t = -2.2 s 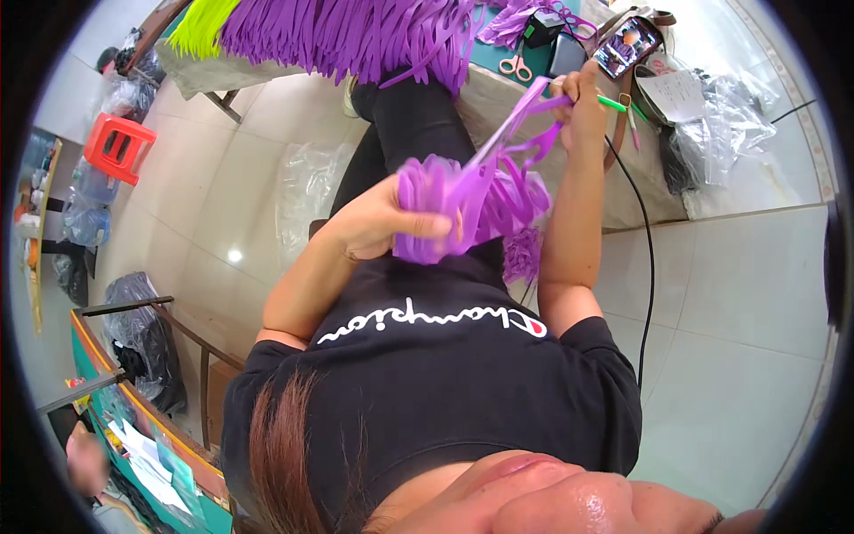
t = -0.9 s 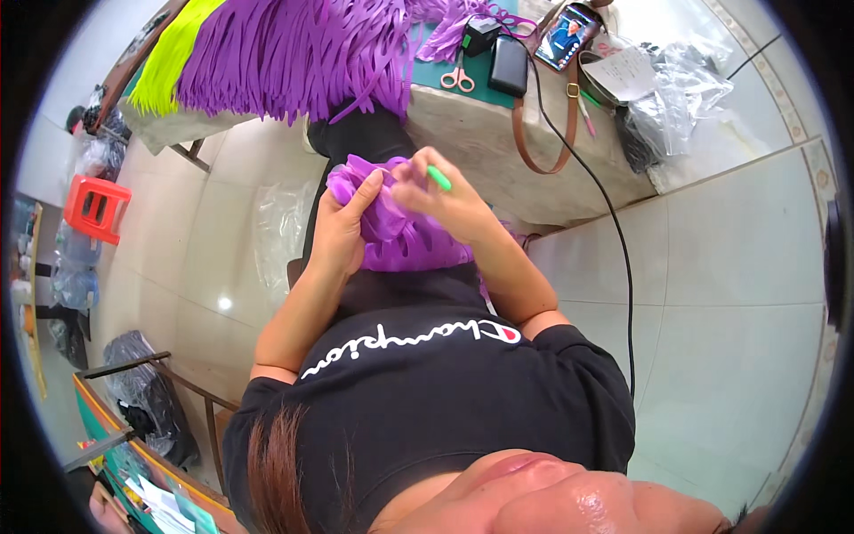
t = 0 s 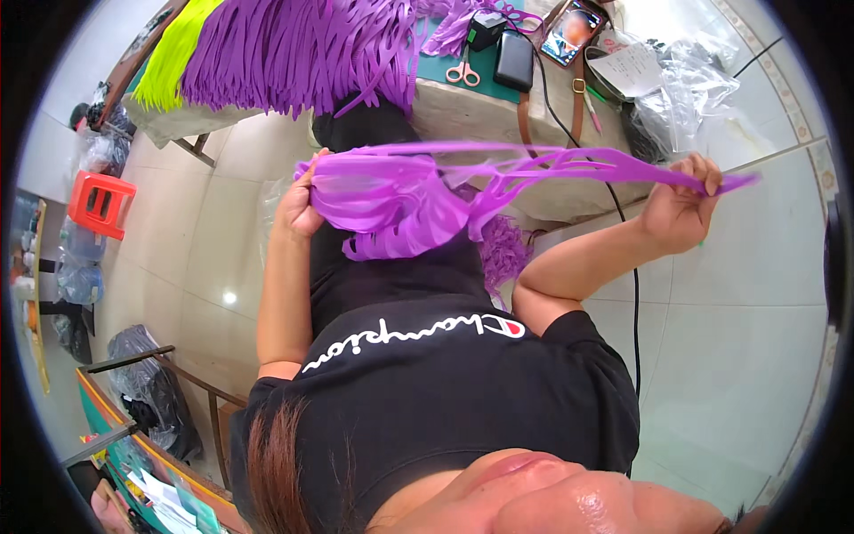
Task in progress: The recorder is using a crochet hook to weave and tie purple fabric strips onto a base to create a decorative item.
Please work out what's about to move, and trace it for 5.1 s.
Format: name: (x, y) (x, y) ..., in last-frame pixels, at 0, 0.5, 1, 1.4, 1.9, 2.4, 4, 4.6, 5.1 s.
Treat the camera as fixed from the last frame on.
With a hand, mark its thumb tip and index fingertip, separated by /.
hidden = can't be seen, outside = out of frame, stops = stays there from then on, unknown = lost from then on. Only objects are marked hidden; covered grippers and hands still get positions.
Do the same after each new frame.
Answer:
purple fabric strip bundle: (407, 200) (423, 216) (399, 220) (399, 217) (400, 218) (416, 216) (402, 218) (418, 204) (411, 202)
green-handled crochet hook: (498, 155) (538, 142) (477, 194) (478, 190) (481, 187) (483, 179) (439, 171) (659, 197) (670, 180)
left hand: (313, 158)/(327, 153) (364, 167)/(402, 171) (390, 177)/(393, 164) (390, 177)/(396, 166) (391, 178)/(395, 167) (408, 203)/(413, 188) (392, 179)/(393, 173) (337, 156)/(332, 132) (305, 156)/(322, 147)
right hand: (710, 190)/(708, 182) (524, 115)/(509, 125) (457, 166)/(465, 202) (458, 157)/(467, 196) (462, 154)/(470, 194) (452, 142)/(454, 169) (400, 179)/(429, 177) (661, 168)/(656, 169) (674, 144)/(660, 148)

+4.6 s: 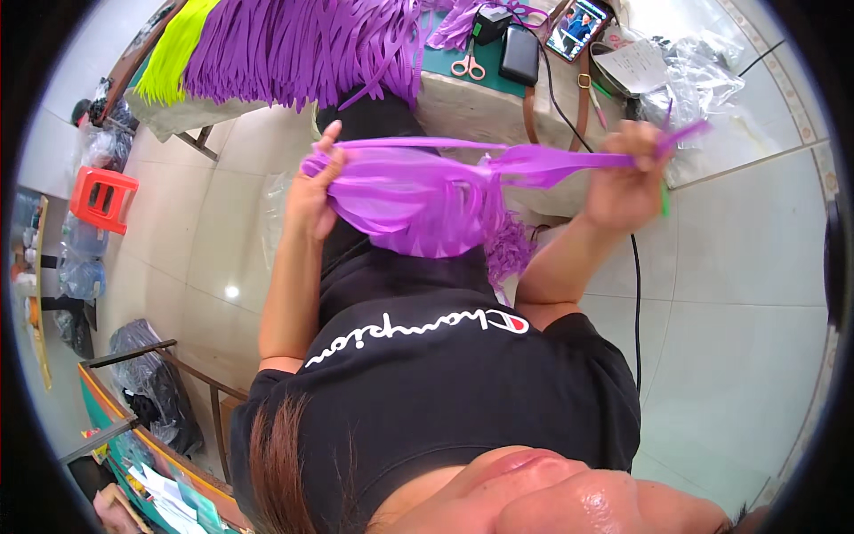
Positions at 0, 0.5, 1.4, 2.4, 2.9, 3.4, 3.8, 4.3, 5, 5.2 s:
purple fabric strip bundle: (420, 198) (413, 196) (407, 202) (399, 201) (397, 201) (398, 202) (428, 217) (391, 207) (413, 204) (407, 209)
green-handled crochet hook: (662, 190) (673, 173) (500, 132) (473, 179) (476, 179) (474, 177) (551, 94) (456, 227) (477, 167) (433, 181)
left hand: (338, 151)/(333, 127) (306, 151)/(323, 141) (363, 156)/(385, 156) (381, 173)/(387, 159) (385, 177)/(388, 160) (386, 179)/(387, 162) (391, 263)/(415, 241) (386, 165)/(388, 169) (401, 176)/(397, 172) (410, 197)/(400, 164)
right hand: (664, 160)/(659, 161) (676, 137)/(663, 141) (505, 147)/(498, 142) (451, 159)/(457, 190) (458, 158)/(462, 189) (449, 159)/(457, 192) (531, 66)/(530, 89) (416, 216)/(436, 222) (442, 131)/(437, 158) (400, 150)/(402, 162)

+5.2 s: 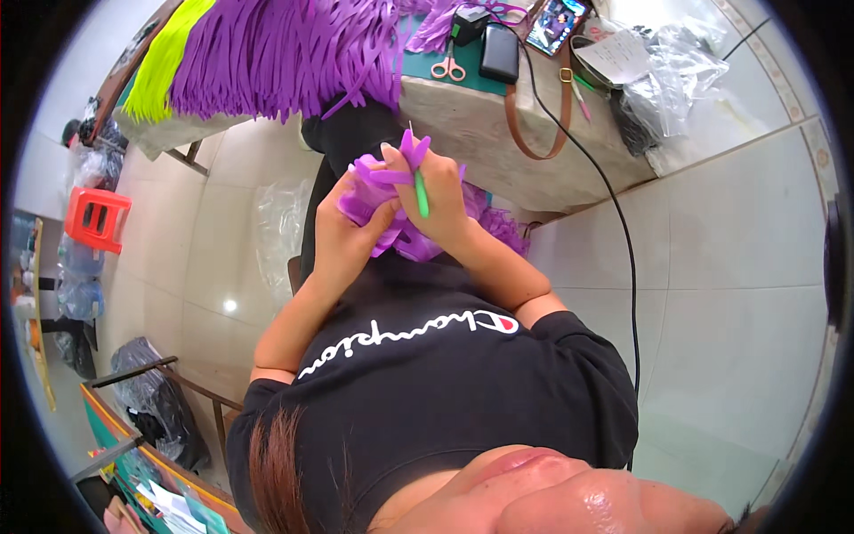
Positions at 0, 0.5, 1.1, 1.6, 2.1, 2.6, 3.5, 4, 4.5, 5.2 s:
purple fabric strip bundle: (394, 214) (411, 200) (415, 200) (416, 204) (408, 206) (390, 212) (420, 220) (379, 218) (378, 217) (395, 214)
green-handled crochet hook: (419, 184) (663, 190) (635, 150) (588, 139) (501, 163) (465, 184) (527, 97) (450, 226) (443, 230) (501, 146)
left hand: (397, 201)/(386, 168) (300, 162)/(299, 139) (328, 162)/(343, 156) (329, 164)/(359, 169) (366, 174)/(370, 163) (378, 182)/(379, 173) (380, 296)/(397, 277) (366, 173)/(369, 172) (373, 177)/(373, 181) (361, 170)/(365, 171)
right hand: (385, 155)/(387, 167) (669, 136)/(651, 163) (634, 97)/(617, 127) (571, 93)/(564, 125) (477, 123)/(478, 159) (438, 158)/(447, 194) (496, 70)/(495, 100) (406, 219)/(426, 224) (396, 228)/(414, 227) (466, 142)/(472, 185)

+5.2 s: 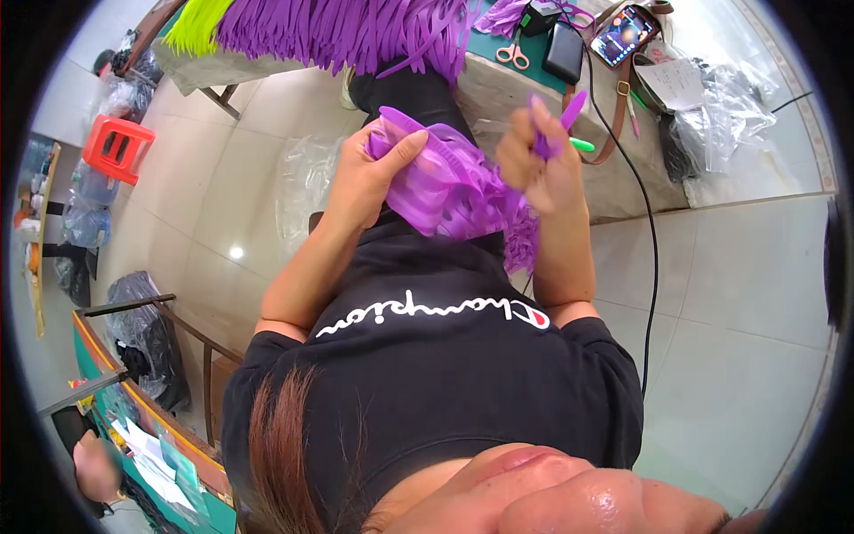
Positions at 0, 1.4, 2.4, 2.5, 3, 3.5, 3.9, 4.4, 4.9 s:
purple fabric strip bundle: (447, 184) (448, 169) (467, 173) (477, 177) (439, 184) (441, 188) (448, 186) (446, 188) (455, 176)
green-handled crochet hook: (566, 140) (585, 155) (565, 126) (618, 101) (516, 204) (495, 185) (501, 136) (497, 145) (580, 161)
left hand: (420, 133)/(421, 136) (415, 147)/(404, 95) (438, 174)/(423, 94) (410, 234)/(467, 186) (430, 130)/(432, 130) (435, 138)/(429, 145) (463, 156)/(456, 130) (463, 163)/(455, 132) (395, 134)/(383, 76)
right hand: (533, 128)/(530, 172) (571, 109)/(555, 153) (534, 87)/(523, 119) (597, 67)/(587, 90) (477, 178)/(497, 199) (461, 169)/(480, 193) (485, 94)/(468, 128) (487, 95)/(462, 126) (563, 107)/(546, 144)

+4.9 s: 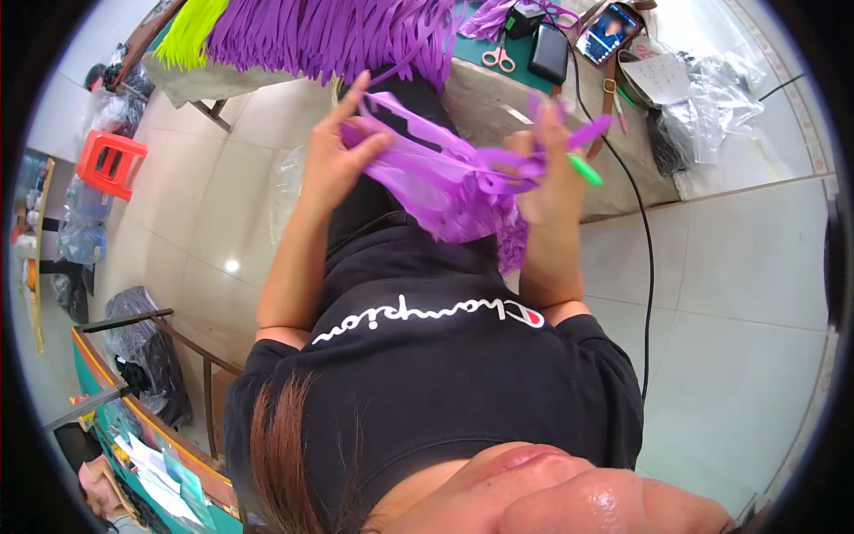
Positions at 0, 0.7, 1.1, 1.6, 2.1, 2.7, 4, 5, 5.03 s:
purple fabric strip bundle: (447, 180) (460, 172) (440, 179) (441, 179) (463, 190) (437, 191) (434, 179) (480, 183) (476, 182)
green-handled crochet hook: (571, 160) (611, 150) (521, 154) (525, 161) (581, 110) (505, 207) (482, 141) (500, 144) (501, 144)
left hand: (387, 140)/(373, 82) (378, 142)/(346, 88) (438, 157)/(384, 75) (440, 159)/(390, 73) (428, 158)/(431, 150) (433, 135)/(428, 135) (443, 159)/(436, 132) (322, 108)/(322, 84) (338, 114)/(332, 83)
right hand: (553, 107)/(537, 144) (598, 105)/(590, 140) (515, 120)/(517, 163) (495, 125)/(496, 168) (563, 91)/(558, 124) (459, 191)/(484, 201) (469, 95)/(452, 124) (670, 129)/(653, 152) (644, 121)/(626, 147)

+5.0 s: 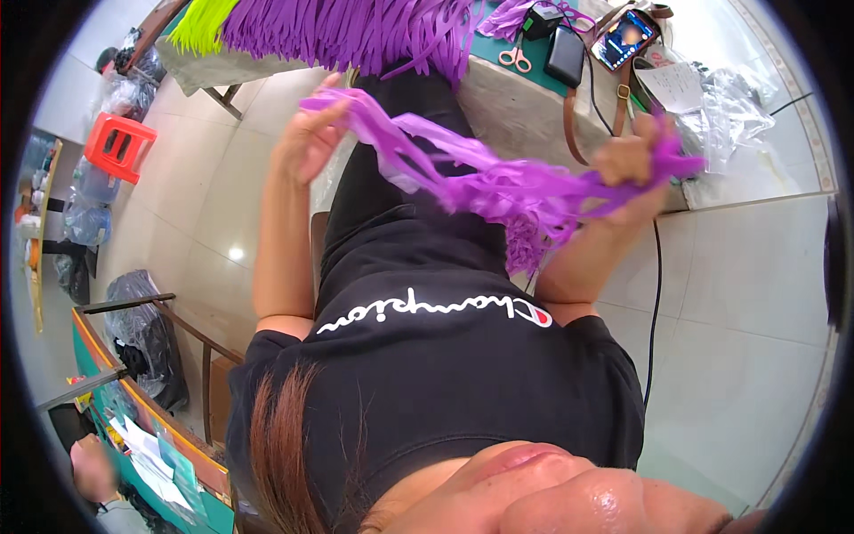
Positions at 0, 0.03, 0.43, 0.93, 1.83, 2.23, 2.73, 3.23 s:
purple fabric strip bundle: (487, 180) (483, 180) (443, 187) (444, 189) (442, 196) (439, 194) (471, 181) (450, 167)
green-handled crochet hook: (508, 142) (509, 142) (517, 144) (518, 165) (500, 213) (494, 206) (541, 122) (497, 130)
left hand: (330, 102)/(331, 78) (346, 108)/(340, 77) (433, 146)/(378, 66) (435, 154)/(381, 64) (432, 132)/(423, 135) (432, 133)/(422, 138) (444, 146)/(437, 138) (454, 152)/(453, 134)
right hand: (678, 133)/(660, 155) (652, 124)/(634, 149) (507, 110)/(505, 154) (483, 128)/(469, 160) (453, 203)/(479, 212) (441, 193)/(457, 199) (520, 80)/(499, 113) (485, 83)/(459, 111)

